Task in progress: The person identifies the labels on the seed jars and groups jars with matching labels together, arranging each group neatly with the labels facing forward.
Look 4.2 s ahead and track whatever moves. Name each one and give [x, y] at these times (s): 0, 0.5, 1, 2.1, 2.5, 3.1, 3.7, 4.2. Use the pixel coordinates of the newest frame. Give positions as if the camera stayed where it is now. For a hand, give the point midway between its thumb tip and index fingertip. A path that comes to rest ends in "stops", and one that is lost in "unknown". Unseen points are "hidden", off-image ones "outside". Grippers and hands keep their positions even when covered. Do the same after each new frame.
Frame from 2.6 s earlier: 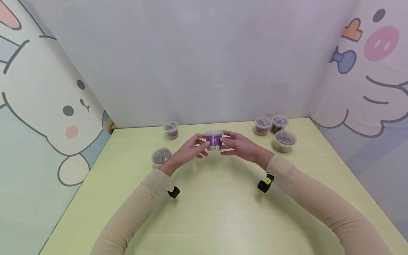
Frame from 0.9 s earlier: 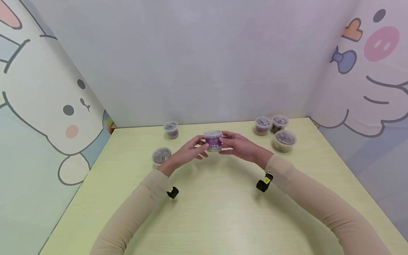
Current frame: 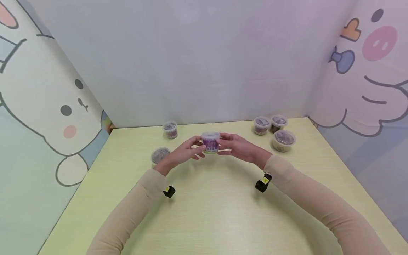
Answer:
small seed jar with purple label: [210, 142] [210, 143] [208, 143] [198, 132] [192, 126] [187, 126] stops
left hand: [206, 144] [206, 145] [203, 146] [194, 132] [188, 124] [183, 123] [179, 123] [180, 125]
right hand: [216, 138] [215, 139] [213, 139] [203, 129] [193, 122] [190, 120] [189, 125] [188, 125]

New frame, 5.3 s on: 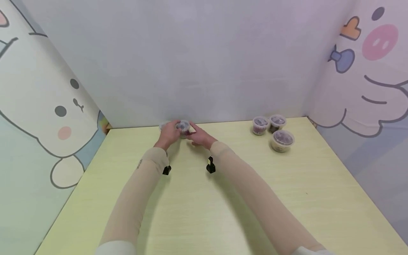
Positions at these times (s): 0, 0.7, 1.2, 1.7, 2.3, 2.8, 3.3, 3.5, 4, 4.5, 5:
small seed jar with purple label: [260, 125] [260, 125] [260, 125] [260, 125] [260, 125] [260, 121] [245, 118] [237, 118] [217, 131] [211, 145] [211, 146]
left hand: [178, 125] [199, 123] [241, 122] [255, 118] [257, 120] [256, 116] [240, 111] [230, 113] [209, 125] [204, 141] [204, 143]
right hand: [187, 129] [230, 116] [271, 116] [273, 126] [270, 124] [269, 116] [255, 111] [245, 113] [224, 125] [218, 140] [216, 142]

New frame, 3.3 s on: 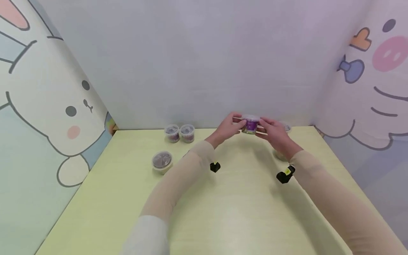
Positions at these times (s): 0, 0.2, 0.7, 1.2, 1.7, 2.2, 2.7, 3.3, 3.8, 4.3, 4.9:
small seed jar with purple label: [250, 124] [243, 125] [222, 136] [215, 150] stops
left hand: [245, 118] [236, 119] [214, 130] [208, 146] [209, 148] [208, 147] [209, 148] [209, 146] [212, 146] [212, 146] [208, 143]
right hand: [261, 118] [251, 119] [229, 131] [222, 146] stops

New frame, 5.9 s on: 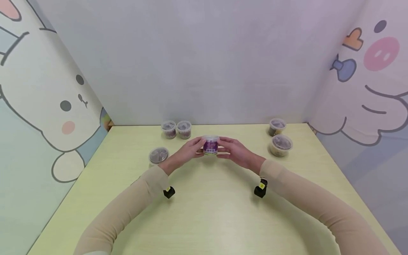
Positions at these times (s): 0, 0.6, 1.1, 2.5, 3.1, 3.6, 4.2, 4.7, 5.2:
small seed jar with purple label: [210, 145] [210, 144] [209, 141] [202, 131] stops
left hand: [205, 139] [205, 139] [204, 134] [195, 128] [195, 125] [195, 126] [195, 128] [194, 128] [202, 133]
right hand: [217, 141] [216, 139] [215, 135] [204, 127] [204, 125] [203, 124] [204, 124] [205, 124] [226, 131]

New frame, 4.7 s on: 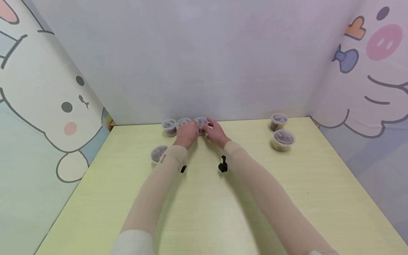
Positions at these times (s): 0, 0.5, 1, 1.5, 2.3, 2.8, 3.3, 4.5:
wide seed jar with yellow label: [283, 140] [283, 140] [283, 140] [283, 140] [283, 140] [283, 140] [283, 140] [255, 135]
left hand: [195, 126] [203, 130] [239, 139] [275, 140] [283, 139] [283, 139] [282, 140] [249, 124]
right hand: [205, 121] [227, 127] [272, 131] [293, 132] [292, 136] [294, 136] [293, 136] [265, 133]

